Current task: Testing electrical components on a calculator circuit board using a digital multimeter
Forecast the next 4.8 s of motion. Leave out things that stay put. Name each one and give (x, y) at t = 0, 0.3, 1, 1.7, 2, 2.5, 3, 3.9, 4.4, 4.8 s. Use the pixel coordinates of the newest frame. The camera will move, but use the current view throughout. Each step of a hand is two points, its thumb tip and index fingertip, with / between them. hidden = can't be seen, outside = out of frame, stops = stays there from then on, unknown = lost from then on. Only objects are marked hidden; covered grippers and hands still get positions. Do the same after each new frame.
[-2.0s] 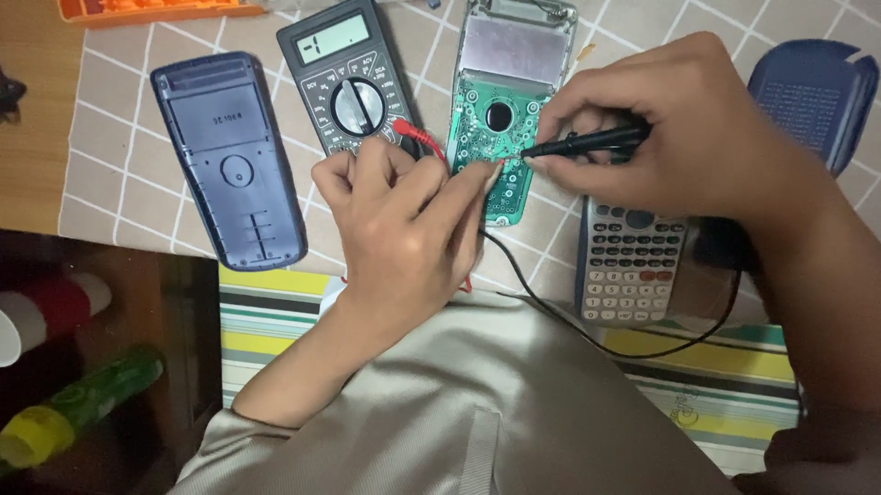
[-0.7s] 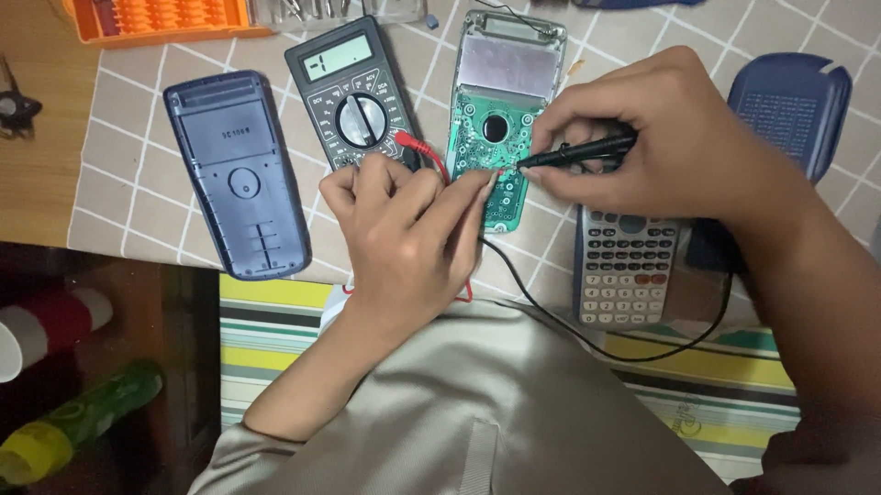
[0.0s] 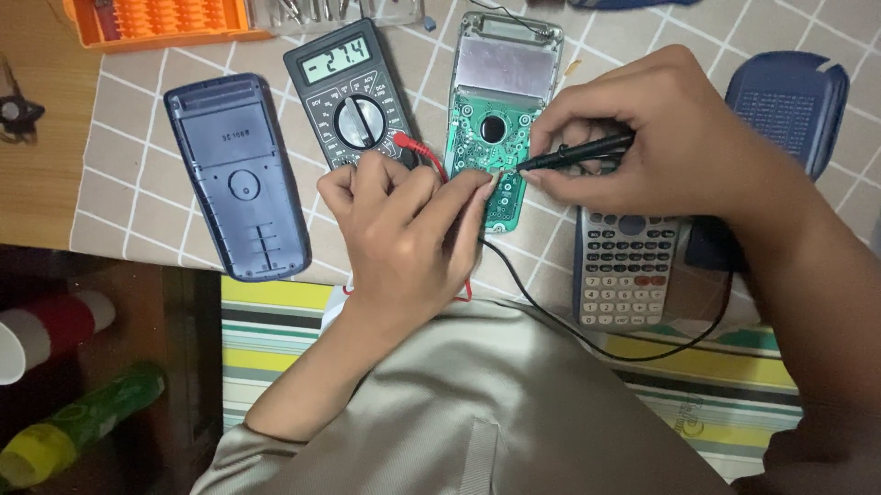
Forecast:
black test probe: (580, 153) (580, 151) (579, 153) (592, 133) (606, 118) (612, 112) (609, 119) stops
left hand: (487, 172)/(482, 181) (489, 173)/(480, 181) (487, 172)/(479, 181) (494, 154)/(485, 163) (507, 130)/(502, 137) (495, 127)/(510, 125) (493, 127)/(509, 132) (504, 130)/(512, 127) (505, 128)/(504, 131) (506, 129)/(506, 132)
right hand: (524, 179)/(540, 157) (528, 179)/(542, 154) (524, 179)/(540, 157) (536, 156)/(553, 130) (553, 138)/(571, 112) (557, 134)/(576, 104) (550, 144)/(566, 117) stops

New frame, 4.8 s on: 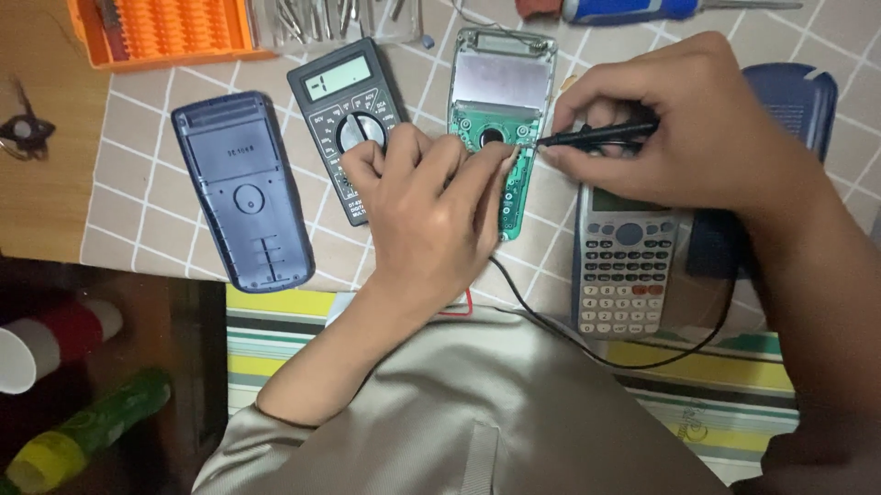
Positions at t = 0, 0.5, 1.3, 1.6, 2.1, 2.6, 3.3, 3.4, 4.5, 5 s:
black test probe: (599, 136) (607, 130) (600, 139) (594, 145) (598, 140) (588, 150) (596, 139) stops
right hand: (542, 161)/(560, 130) (551, 150)/(568, 127) (547, 159)/(561, 136) (543, 164)/(556, 144) (549, 159)/(559, 137) (537, 169)/(549, 149) (544, 156)/(560, 134) stops

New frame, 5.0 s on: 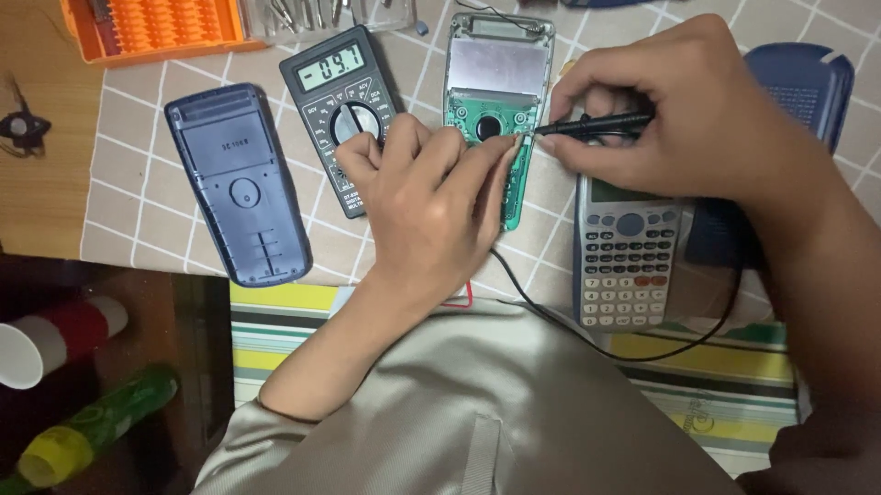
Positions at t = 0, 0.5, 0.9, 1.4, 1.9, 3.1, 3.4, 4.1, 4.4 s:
black test probe: (596, 125) (596, 125) (595, 127) (595, 127) (596, 127) (595, 127) (596, 126) (596, 126) (655, 102)
left hand: (508, 134)/(502, 144) (508, 133)/(502, 143) (507, 132)/(501, 143) (509, 133)/(500, 143) (509, 133)/(504, 140) (511, 138)/(507, 144) (507, 142)/(506, 145) (511, 142)/(506, 146) (503, 179)/(495, 178)
right hand: (545, 146)/(561, 120) (544, 146)/(557, 120) (544, 146)/(556, 123) (543, 146)/(555, 123) (542, 145)/(557, 125) (544, 148)/(560, 128) (543, 147)/(557, 127) (544, 148)/(557, 127) (577, 139)/(589, 109)

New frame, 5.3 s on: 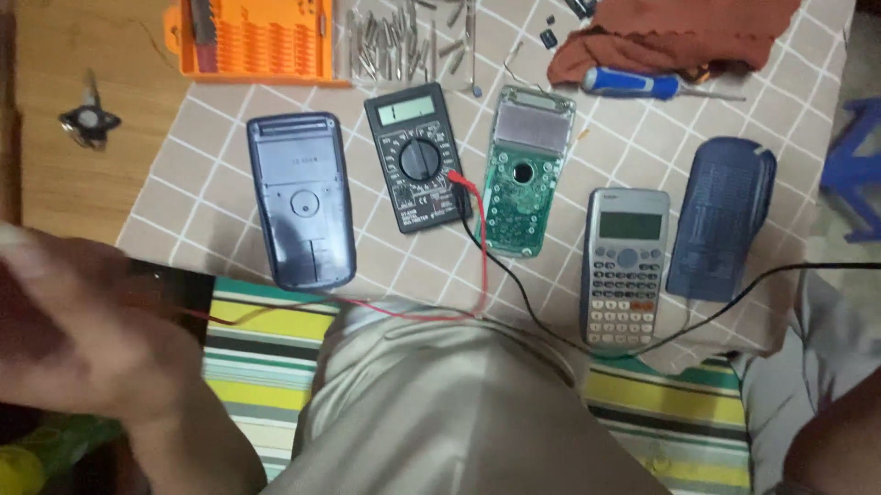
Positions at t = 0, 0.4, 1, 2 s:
black digital multimeter: (418, 157) (418, 157) (432, 158) (37, 281)
black test probe: (642, 233) (632, 281) (539, 243) (198, 373)
red test probe: hidden (411, 238) (392, 94) hidden
left hand: (28, 241)/(96, 274) (479, 285)/(458, 213) (466, 239)/(404, 87) (123, 390)/outside

